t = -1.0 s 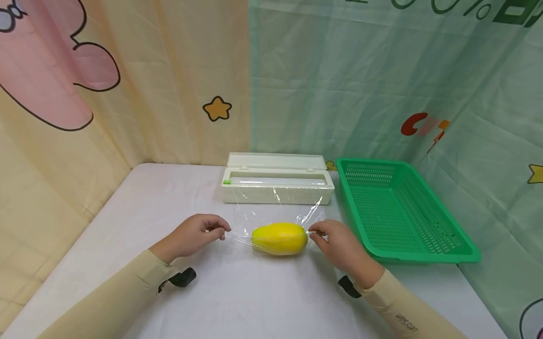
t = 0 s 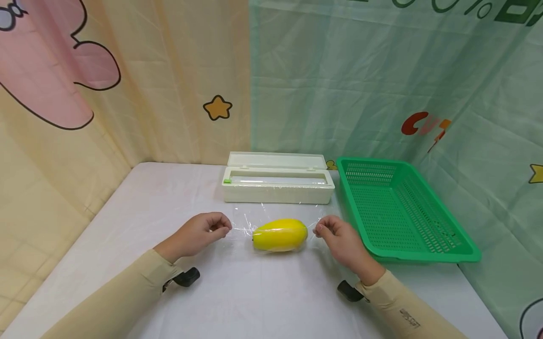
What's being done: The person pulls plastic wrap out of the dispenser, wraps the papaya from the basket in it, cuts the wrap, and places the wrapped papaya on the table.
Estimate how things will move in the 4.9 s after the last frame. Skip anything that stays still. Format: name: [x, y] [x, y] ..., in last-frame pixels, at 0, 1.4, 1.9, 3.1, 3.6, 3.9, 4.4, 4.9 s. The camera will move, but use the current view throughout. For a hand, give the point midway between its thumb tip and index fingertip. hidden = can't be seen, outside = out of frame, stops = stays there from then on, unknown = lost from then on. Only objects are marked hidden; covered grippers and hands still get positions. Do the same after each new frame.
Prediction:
yellow papaya: [280, 235] [280, 229] [279, 230] [277, 226] [277, 223] [277, 221] [276, 218] [276, 213]
clear plastic wrap sheet: [275, 218] [276, 218] [278, 219] [276, 215] [276, 212] [276, 212] [276, 211] [276, 207]
left hand: [224, 233] [229, 220] [253, 236] [257, 232] [258, 225] [257, 223] [258, 223] [259, 216]
right hand: [316, 230] [314, 224] [314, 224] [291, 232] [292, 224] [292, 221] [291, 217] [291, 215]

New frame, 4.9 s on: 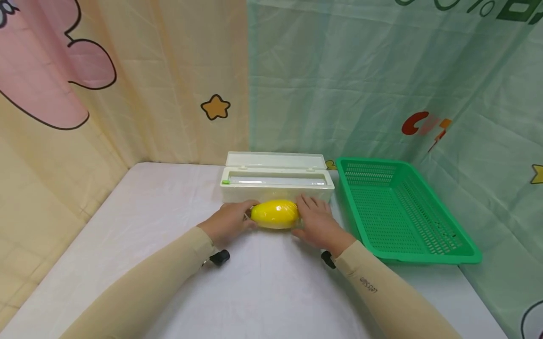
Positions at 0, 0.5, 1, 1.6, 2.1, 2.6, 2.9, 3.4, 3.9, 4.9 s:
right hand: [290, 216] [287, 211] [287, 207] [289, 209] [290, 206] [290, 207] [289, 205] [287, 206] stops

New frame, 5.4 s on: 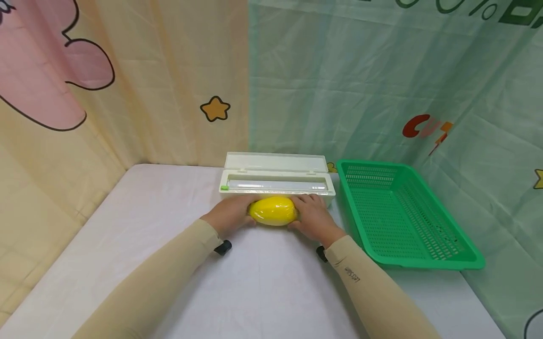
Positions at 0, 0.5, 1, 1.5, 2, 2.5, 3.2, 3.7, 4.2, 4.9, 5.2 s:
yellow papaya: [273, 211] [272, 212] [271, 214] [271, 215] [271, 215] [272, 214] [271, 216] [272, 216] [267, 220] stops
clear plastic wrap sheet: [273, 208] [270, 209] [269, 212] [267, 214] [269, 214] [267, 213] [266, 214] [265, 216] [257, 218] stops
left hand: [259, 213] [258, 215] [256, 215] [253, 218] [253, 216] [249, 215] [239, 215] [232, 210] [226, 201] [221, 187] [223, 183]
right hand: [286, 212] [287, 214] [288, 212] [288, 213] [287, 213] [287, 214] [287, 212] [287, 211] [290, 205] stops

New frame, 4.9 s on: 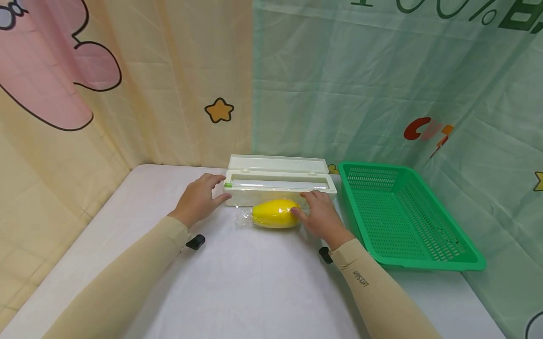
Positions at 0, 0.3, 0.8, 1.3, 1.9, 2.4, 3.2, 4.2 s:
small green slide cutter: [227, 186] [227, 186] [227, 186] [227, 186] [227, 186] [228, 187] [230, 187] [239, 187]
right hand: [294, 203] [292, 201] [272, 190] [238, 180] [227, 184] [227, 186] [231, 187] [241, 187]

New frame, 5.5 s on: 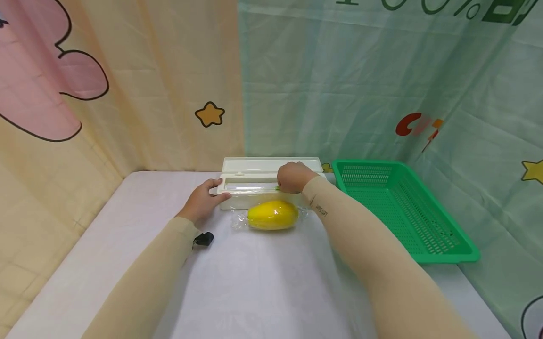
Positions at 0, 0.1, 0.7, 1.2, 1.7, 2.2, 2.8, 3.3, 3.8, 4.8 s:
small green slide cutter: hidden [283, 188] [313, 188] [325, 188] [326, 186] hidden hidden hidden hidden hidden

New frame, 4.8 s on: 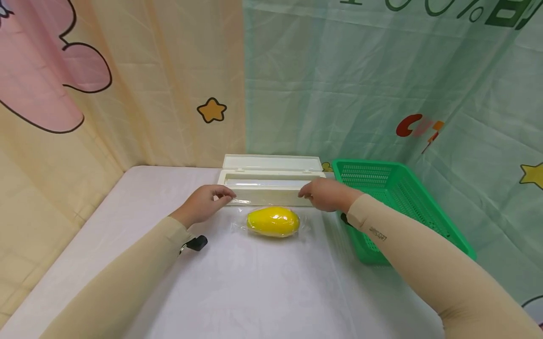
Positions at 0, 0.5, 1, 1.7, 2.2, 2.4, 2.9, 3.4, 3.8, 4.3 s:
yellow papaya: [273, 221] [273, 223] [273, 228] [272, 230] stops
clear plastic wrap sheet: [271, 216] [272, 220] [270, 225] [271, 229] [271, 229] [272, 229] stops
left hand: [230, 199] [229, 207] [227, 217] [240, 218] [252, 228] [250, 229] [246, 235] [245, 239] stops
right hand: [303, 199] [303, 209] [301, 225] [298, 229] [297, 233] [298, 235] [298, 239] [298, 237] [301, 239] [295, 235]

